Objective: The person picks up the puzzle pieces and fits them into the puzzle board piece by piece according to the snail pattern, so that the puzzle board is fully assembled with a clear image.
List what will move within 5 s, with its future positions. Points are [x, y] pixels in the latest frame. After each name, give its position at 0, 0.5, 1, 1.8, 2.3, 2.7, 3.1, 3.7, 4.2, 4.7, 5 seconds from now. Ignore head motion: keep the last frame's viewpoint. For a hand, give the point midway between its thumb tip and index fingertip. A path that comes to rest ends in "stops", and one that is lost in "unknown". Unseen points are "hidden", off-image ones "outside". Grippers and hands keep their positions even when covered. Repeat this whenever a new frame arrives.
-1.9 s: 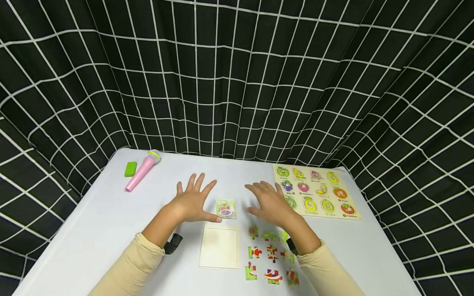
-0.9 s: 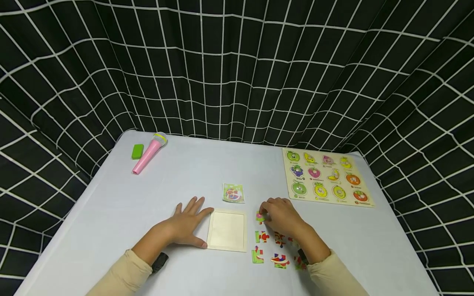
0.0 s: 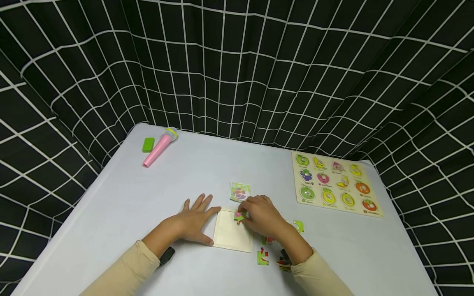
green puzzle corner piece with pink sun: [239, 217] [226, 217] stops
green puzzle edge piece with clouds: [284, 224] [284, 224] [284, 224] [284, 224] [283, 224] [278, 222] [254, 219] [235, 217] stops
right hand: [246, 217] [233, 218] [232, 219] [284, 224] [291, 226] [287, 225] [262, 221] [241, 220] [241, 221] [275, 219] [300, 225]

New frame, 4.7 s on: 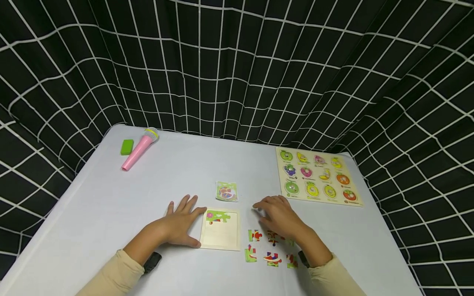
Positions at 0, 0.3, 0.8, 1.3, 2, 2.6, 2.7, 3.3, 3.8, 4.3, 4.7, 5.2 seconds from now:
green puzzle corner piece with snail eyes: [284, 220] [284, 220] [285, 220] [264, 218] [233, 218] stops
green puzzle edge piece with red shell: [255, 235] [255, 235] [255, 235] [255, 235] [255, 235] [255, 235] [255, 235] [255, 235] [254, 235] [247, 229] [221, 227] [210, 227]
right hand: [261, 215] [285, 219] [289, 221] [270, 220] [239, 221] [237, 222] [237, 222] [259, 231] [259, 236] [252, 230] [226, 228] [217, 228]

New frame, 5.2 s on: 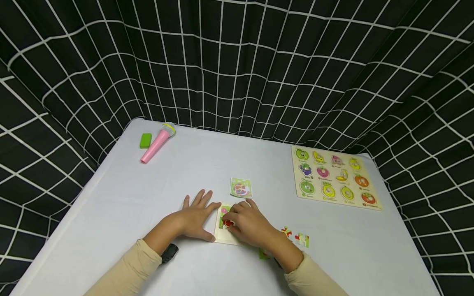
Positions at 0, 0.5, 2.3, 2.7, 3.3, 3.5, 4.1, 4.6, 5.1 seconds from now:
red and yellow spiral puzzle piece: [286, 233] [286, 233] [286, 236] [285, 235] [257, 227] [246, 225] [236, 224] stops
right hand: [231, 225] [231, 224] [290, 237] [290, 237] [262, 228] [252, 227] [240, 226] [238, 226] [258, 228]

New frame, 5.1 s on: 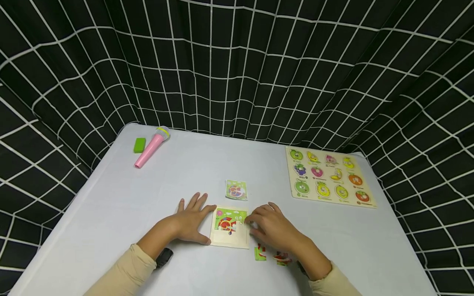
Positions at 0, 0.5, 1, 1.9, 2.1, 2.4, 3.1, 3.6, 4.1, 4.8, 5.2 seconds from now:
puzzle edge piece with snail face: [298, 239] [298, 239] [298, 238] [290, 234] [277, 231] [258, 230] [240, 227] stops
green puzzle corner piece with snail tail: [261, 253] [261, 253] [261, 253] [261, 253] [261, 253] [261, 253] [261, 253] [261, 253] [261, 253] [258, 252] [244, 243]
right hand: [253, 228] [291, 233] [301, 239] [294, 237] [282, 234] [262, 233] [244, 230] [246, 231] [261, 246] [263, 254] [249, 247]

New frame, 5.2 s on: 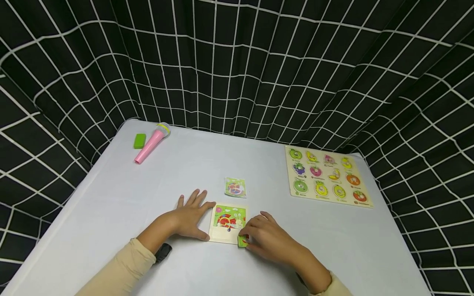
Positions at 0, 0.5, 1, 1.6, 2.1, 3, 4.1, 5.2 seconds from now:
green puzzle corner piece with snail tail: [243, 240] [220, 232] stops
red and purple striped puzzle piece: hidden hidden hidden hidden hidden [278, 254] [229, 233] [229, 233]
right hand: [248, 243] [226, 235] [224, 235] [231, 236] [271, 246] [285, 256] [235, 235] [239, 239]

